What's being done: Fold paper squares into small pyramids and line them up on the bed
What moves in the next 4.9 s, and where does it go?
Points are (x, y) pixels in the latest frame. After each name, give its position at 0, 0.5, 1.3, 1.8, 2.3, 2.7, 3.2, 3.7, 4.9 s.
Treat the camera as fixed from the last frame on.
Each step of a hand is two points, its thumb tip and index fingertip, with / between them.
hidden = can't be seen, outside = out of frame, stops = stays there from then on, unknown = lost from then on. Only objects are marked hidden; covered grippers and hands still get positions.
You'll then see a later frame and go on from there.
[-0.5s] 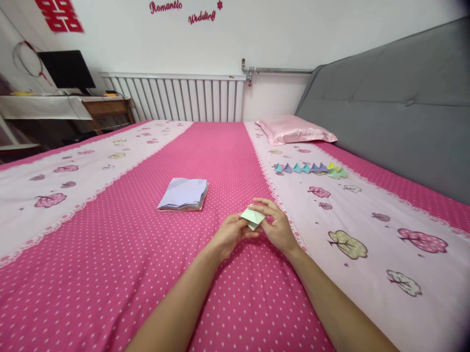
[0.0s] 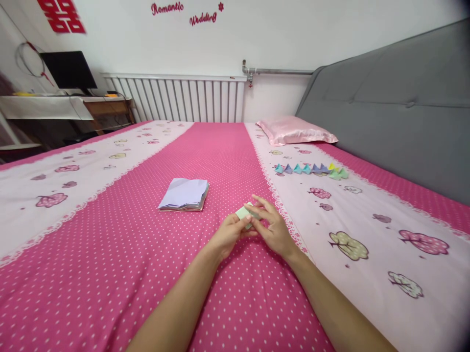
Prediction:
light green folded paper: (245, 214) (253, 221) (257, 222) (252, 232) stops
left hand: (255, 216)/(261, 214) (261, 222)/(266, 229) (265, 232)/(269, 246) (243, 224)/(242, 226) (245, 234)/(251, 233) (243, 239)/(249, 235) (246, 236)/(249, 235) (245, 230)/(246, 234) (243, 235)/(247, 232)
right hand: (252, 218)/(245, 204) (255, 214)/(252, 220) (258, 210)/(258, 218) (251, 219)/(251, 226) (256, 231)/(253, 228) (265, 241)/(253, 233) (262, 238)/(254, 233) (261, 231)/(256, 234) (263, 234)/(252, 230)

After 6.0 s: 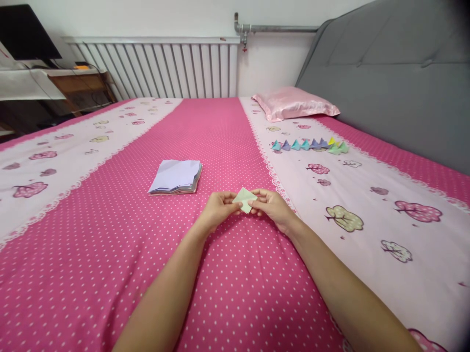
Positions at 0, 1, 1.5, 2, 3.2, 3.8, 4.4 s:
light green folded paper: (245, 199) (245, 197) (246, 200) (244, 199) (247, 199) (247, 202) (251, 192)
left hand: (245, 204)/(246, 200) (246, 200)/(245, 198) (243, 202)/(246, 200) (245, 200)/(245, 200) (244, 201)/(245, 200) (244, 204)/(245, 203) (243, 197)/(242, 189)
right hand: (247, 202)/(246, 197) (247, 200)/(249, 194) (249, 202)/(248, 200) (249, 201)/(248, 198) (248, 200)/(247, 199) (249, 202)/(247, 205) (256, 192)/(257, 191)

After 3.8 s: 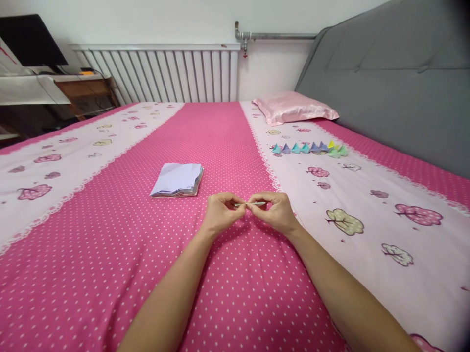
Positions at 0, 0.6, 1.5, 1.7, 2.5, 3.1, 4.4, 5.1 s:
light green folded paper: (248, 204) (252, 195) (245, 199) (246, 198) (250, 197) (246, 200) (250, 203) (248, 199)
left hand: (245, 207)/(246, 206) (244, 199)/(243, 192) (245, 196)/(249, 191) (245, 195)/(250, 190) (250, 197)/(252, 188) (252, 202)/(249, 190) (249, 198)/(249, 209) (245, 202)/(245, 201)
right hand: (250, 204)/(248, 208) (256, 195)/(258, 194) (249, 199)/(241, 196) (249, 198)/(243, 197) (247, 200)/(246, 193) (253, 201)/(244, 197) (245, 210)/(250, 200) (245, 207)/(250, 199)

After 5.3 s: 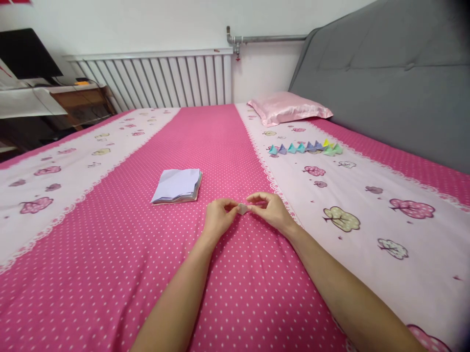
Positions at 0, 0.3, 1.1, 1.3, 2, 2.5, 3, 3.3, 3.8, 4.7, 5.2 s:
left hand: (241, 207)/(242, 208) (243, 207)/(244, 208) (241, 210)/(244, 211) (240, 209)/(241, 210) (231, 207)/(236, 206) (233, 211)/(238, 207) (240, 211)/(242, 211) (241, 210)/(243, 210) (238, 209)/(242, 210) (239, 207)/(242, 213) (237, 211)/(243, 211)
right hand: (247, 207)/(246, 201) (247, 206)/(244, 205) (247, 210)/(244, 212) (248, 208)/(246, 210) (254, 206)/(253, 207) (254, 205)/(249, 205) (254, 208)/(247, 209) (254, 207)/(247, 205) (253, 212)/(245, 211) (250, 206)/(246, 208) (244, 209)/(241, 207)

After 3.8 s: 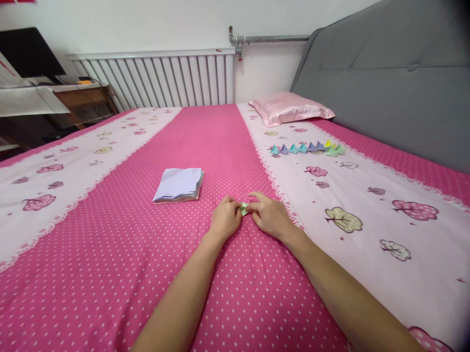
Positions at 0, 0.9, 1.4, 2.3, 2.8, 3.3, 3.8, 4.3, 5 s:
light green folded paper: (244, 209) (245, 209) (243, 209) (240, 195) (243, 199) (248, 200) (246, 199) (235, 200) (237, 197)
left hand: (239, 209)/(243, 210) (240, 206)/(244, 212) (238, 211)/(245, 210) (244, 197)/(242, 186) (247, 200)/(248, 193) (258, 208)/(256, 189) (250, 199)/(251, 188) (231, 190)/(239, 187) (226, 185)/(242, 186)
right hand: (254, 211)/(246, 210) (252, 206)/(247, 208) (245, 209)/(242, 206) (247, 199)/(243, 197) (249, 202)/(246, 206) (253, 205)/(251, 211) (247, 203)/(249, 214) (236, 212)/(242, 201) (242, 207)/(240, 208)

